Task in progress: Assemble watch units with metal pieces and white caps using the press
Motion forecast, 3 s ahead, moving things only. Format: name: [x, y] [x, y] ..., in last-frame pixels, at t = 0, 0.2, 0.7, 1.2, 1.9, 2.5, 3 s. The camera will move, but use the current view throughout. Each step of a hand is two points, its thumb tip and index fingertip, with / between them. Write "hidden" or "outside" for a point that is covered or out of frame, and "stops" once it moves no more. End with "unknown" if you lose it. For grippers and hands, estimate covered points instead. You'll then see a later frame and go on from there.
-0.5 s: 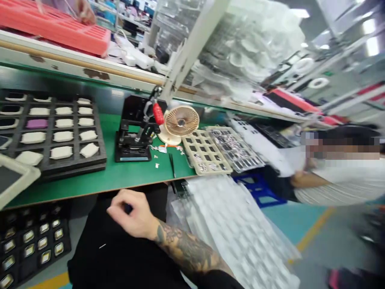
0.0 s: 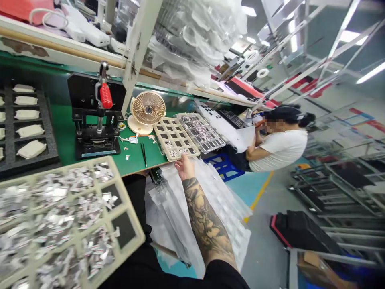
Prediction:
beige tray full of metal pieces: hidden hidden [154, 188] [177, 163] [180, 161] [179, 160] [179, 157]
nearly empty beige grid tray: [176, 138] [178, 140] [220, 143] [219, 125] [210, 134] [201, 138] [219, 128]
right hand: [183, 150]/[180, 153] [185, 151]/[182, 154] [225, 168]/[227, 169] [223, 165]/[229, 163] [216, 163]/[220, 163] [213, 169]/[212, 169] [226, 164]/[226, 165]

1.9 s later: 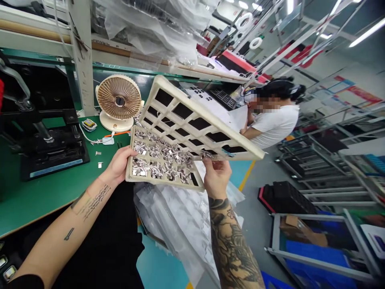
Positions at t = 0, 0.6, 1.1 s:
nearly empty beige grid tray: [196, 124] [185, 131] [204, 116]
right hand: [204, 157]/[209, 156] [201, 165]/[201, 164] [215, 158]/[215, 158]

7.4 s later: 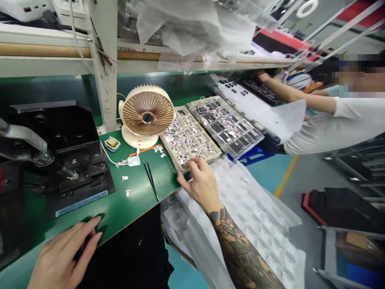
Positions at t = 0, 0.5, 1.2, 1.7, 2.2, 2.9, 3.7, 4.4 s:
black tweezers: [151, 180] [151, 180] hidden hidden [154, 192] [134, 206] [142, 203] [283, 186]
watch unit with yellow-taped battery: hidden hidden outside outside hidden [90, 214] [79, 217] [104, 218]
left hand: [90, 237]/[100, 219] [97, 229]/[101, 221] outside outside outside [103, 207]/[107, 194] [97, 209]/[100, 192] [106, 210]/[106, 194]
right hand: [179, 170]/[183, 167] [138, 194]/[132, 187] unknown

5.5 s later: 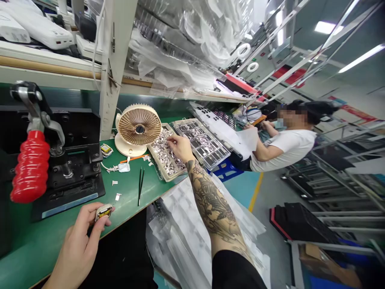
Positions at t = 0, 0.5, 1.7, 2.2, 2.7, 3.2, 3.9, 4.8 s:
watch unit with yellow-taped battery: [103, 213] [110, 216] hidden hidden [105, 207] [99, 205] [105, 212] [55, 225]
white watch cap: hidden hidden hidden hidden [179, 205] [99, 202] [104, 209] [55, 223]
left hand: [103, 215]/[103, 208] [112, 217]/[116, 216] unknown
right hand: [167, 142]/[165, 141] [141, 194]/[137, 193] [181, 210]/[180, 204] [225, 212]/[231, 214] [179, 214]/[181, 206] [106, 210]/[100, 203] [111, 207]/[107, 207] [27, 175]/[27, 94]

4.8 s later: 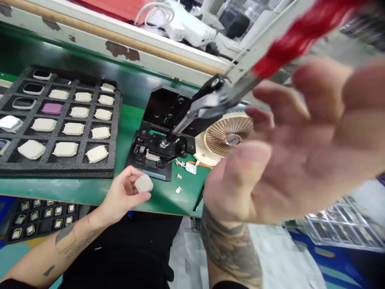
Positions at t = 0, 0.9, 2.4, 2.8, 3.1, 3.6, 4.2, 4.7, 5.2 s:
black tweezers: [199, 199] [199, 199] hidden hidden [214, 206] [192, 196] [183, 196] [187, 192] [340, 279]
press lever with red handle: [307, 32] [173, 144] stops
watch unit with yellow-taped battery: [144, 185] [148, 178] hidden hidden hidden hidden hidden hidden hidden
watch unit with yellow-taped battery: [42, 75] [42, 75] hidden hidden hidden [156, 186] [154, 185] [150, 181] [154, 186]
white capped watch unit: [153, 156] [160, 168] [83, 84] [90, 86] stops
white watch cap: [144, 184] [148, 176] hidden hidden hidden hidden hidden hidden hidden
left hand: [153, 196]/[145, 183] [141, 182]/[152, 169] [84, 82]/[82, 77] unknown
right hand: [248, 155]/[287, 92] [164, 175]/[160, 159] unknown

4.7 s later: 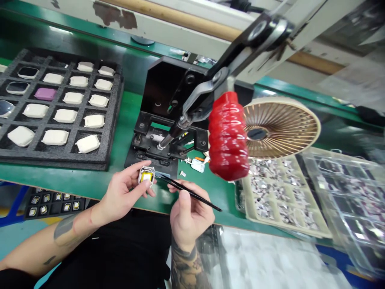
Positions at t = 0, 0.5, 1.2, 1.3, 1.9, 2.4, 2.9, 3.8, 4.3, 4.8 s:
black tweezers: [189, 192] outside [207, 193] stops
watch unit with yellow-taped battery: [146, 176] [152, 182] [155, 197] [156, 196] [158, 194] [157, 196] [163, 195] [144, 191] [148, 190] [153, 189]
left hand: [152, 181]/[154, 165] [153, 180]/[153, 166] [151, 200]/[154, 190] [152, 200]/[155, 189] [156, 198]/[154, 188] [156, 199]/[158, 195] [160, 196]/[165, 196] [149, 197]/[150, 189] unknown
right hand: [182, 189]/[184, 183] outside [247, 204]/[235, 192] [281, 204]/[270, 193] [300, 194]/[286, 185] [297, 196]/[290, 190] [173, 198]/[169, 197] [155, 216]/[172, 199] outside outside

